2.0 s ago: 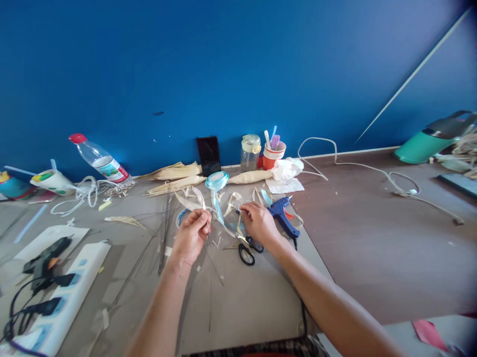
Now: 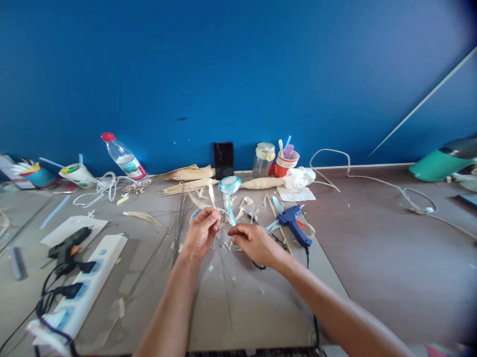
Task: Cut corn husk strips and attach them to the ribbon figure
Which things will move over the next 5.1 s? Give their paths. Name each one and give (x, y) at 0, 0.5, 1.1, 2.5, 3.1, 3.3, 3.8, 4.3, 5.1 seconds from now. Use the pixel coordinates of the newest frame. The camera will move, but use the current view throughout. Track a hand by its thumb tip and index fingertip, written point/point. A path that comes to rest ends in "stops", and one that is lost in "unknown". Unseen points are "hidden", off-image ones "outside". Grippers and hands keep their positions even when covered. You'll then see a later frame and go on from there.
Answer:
thin wire stem with pale husk petal: (211, 193) (208, 196) (216, 198) (228, 201) (224, 199) (222, 199) (223, 200) (235, 206) (249, 221)
left hand: (220, 212)/(217, 214) (217, 212)/(215, 213) (224, 215)/(221, 216) (232, 220)/(230, 220) (231, 219)/(227, 218) (230, 219)/(226, 218) (231, 219)/(228, 218) (239, 225)/(237, 225) (249, 233)/(248, 236)
right hand: (234, 237)/(227, 237) (261, 213)/(255, 213) (243, 211)/(237, 215) (243, 224)/(240, 215) (235, 235)/(229, 238) (231, 244)/(226, 227) (233, 245)/(228, 223) (246, 216)/(241, 216) (249, 217)/(252, 223)

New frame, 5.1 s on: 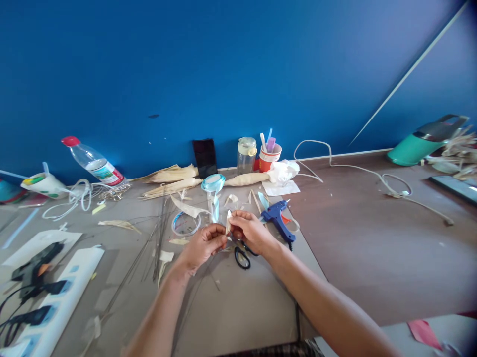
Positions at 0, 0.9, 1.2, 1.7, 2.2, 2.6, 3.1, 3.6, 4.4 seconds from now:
thin wire stem with pale husk petal: (229, 222) (231, 227) (229, 227) (230, 235) (234, 232) (216, 212) (206, 209) (173, 205) hidden
left hand: (229, 235)/(229, 238) (230, 243)/(230, 244) (229, 241)/(229, 241) (229, 244)/(228, 246) (231, 249)/(228, 250) (216, 229)/(218, 229) (212, 222)/(212, 221) (196, 214)/(199, 217) (166, 222)/(163, 217)
right hand: (228, 219)/(232, 224) (238, 206)/(238, 217) (229, 218)/(234, 228) (227, 223)/(238, 230) (235, 212)/(241, 218) (234, 211)/(231, 223) (211, 252)/(218, 258) (217, 239)/(221, 246) (227, 233)/(227, 240)

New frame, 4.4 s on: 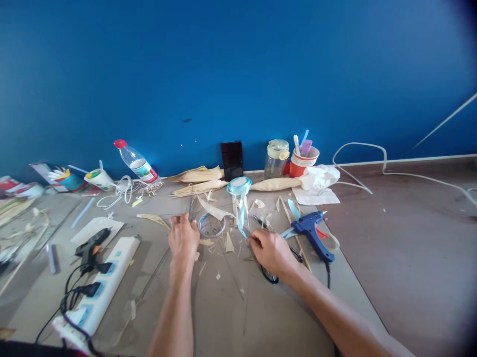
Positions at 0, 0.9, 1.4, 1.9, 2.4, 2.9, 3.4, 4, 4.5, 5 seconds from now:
thin wire stem with pale husk petal: hidden (238, 209) (229, 202) (226, 203) (221, 206) (222, 208) (220, 210) (226, 213) stops
left hand: (193, 221)/(190, 215) (246, 229)/(247, 231) (241, 227)/(241, 230) (236, 230)/(236, 231) (237, 229)/(235, 234) (237, 232)/(235, 238) (242, 236)/(242, 233) (252, 241)/(248, 241) (244, 234)/(242, 233) (243, 234)/(243, 235)
right hand: (253, 239)/(253, 247) (248, 244)/(248, 252) (262, 226)/(258, 228) (277, 223)/(272, 227) (264, 237)/(265, 242) (255, 245)/(255, 245) (250, 240)/(244, 238) (251, 238)/(250, 245) (258, 231)/(258, 241) (267, 221)/(267, 227)

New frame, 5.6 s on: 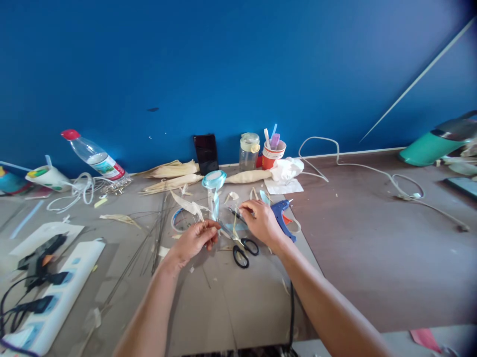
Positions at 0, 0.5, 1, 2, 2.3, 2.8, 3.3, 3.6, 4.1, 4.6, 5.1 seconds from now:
tan corn husk strip: hidden hidden hidden (222, 226) (215, 226) (219, 228) (205, 237) (205, 237) (220, 225) (224, 226) (232, 236)
left hand: (218, 227)/(220, 230) (220, 233)/(219, 225) (217, 234)/(218, 228) (219, 229)/(220, 232) (207, 227)/(214, 227) (210, 227)/(218, 228) (195, 220)/(199, 217) (180, 215)/(182, 213) (211, 225)/(210, 216) (216, 226)/(214, 221) (222, 240)/(232, 243)
right hand: (243, 210)/(238, 213) (225, 245)/(226, 246) (226, 247)/(224, 245) (228, 222)/(229, 217) (231, 213)/(225, 229) (224, 227)/(225, 232) (235, 224)/(231, 228) (231, 234)/(222, 230) (229, 226)/(221, 218) (233, 220)/(225, 209) (237, 229)/(227, 220)

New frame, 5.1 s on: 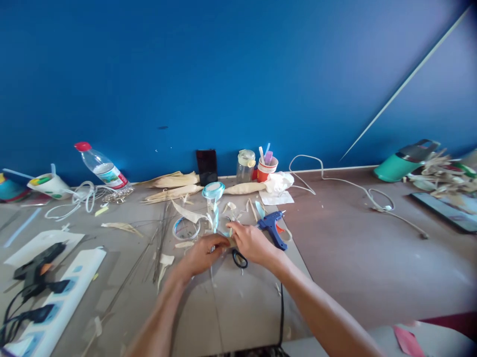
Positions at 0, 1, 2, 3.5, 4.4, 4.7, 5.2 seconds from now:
tan corn husk strip: (232, 243) (239, 273) (243, 269) (244, 265) stops
black-handled scissors: (238, 254) (245, 240) stops
black and clear pen: hidden hidden (258, 232) (270, 223) (281, 238) (276, 229) (283, 230)
left hand: (223, 246)/(232, 249) (236, 265)/(239, 274) (235, 264)/(240, 269) (235, 263)/(239, 266) (234, 262)/(239, 262) (233, 263)/(243, 260) (234, 263)/(244, 261)
right hand: (237, 236)/(227, 228) (248, 256)/(248, 258) (280, 237)/(277, 226) (286, 237)/(276, 225) (286, 237)/(285, 239) (278, 235)/(276, 231) (284, 231)/(276, 228)

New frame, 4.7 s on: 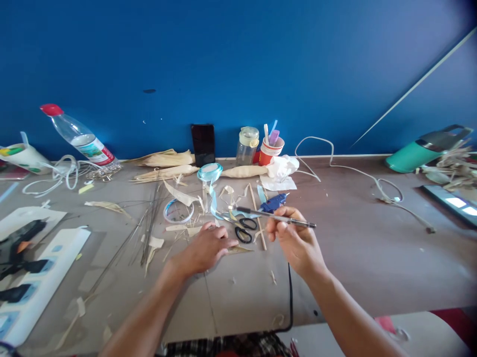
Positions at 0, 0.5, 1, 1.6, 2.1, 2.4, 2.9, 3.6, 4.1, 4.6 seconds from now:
black and clear pen: (277, 217) (283, 218) (272, 233) (279, 254) (288, 253) (274, 258) (268, 255) (268, 255) (270, 253) (277, 250)
right hand: (279, 224)/(277, 219) (286, 219)/(276, 216) (261, 236)/(258, 235) (252, 253)/(246, 250) (260, 250)/(255, 250) (251, 254)/(245, 257) (245, 253)/(239, 253) (244, 252)/(239, 252) (248, 251)/(243, 252) (255, 249)/(250, 249)

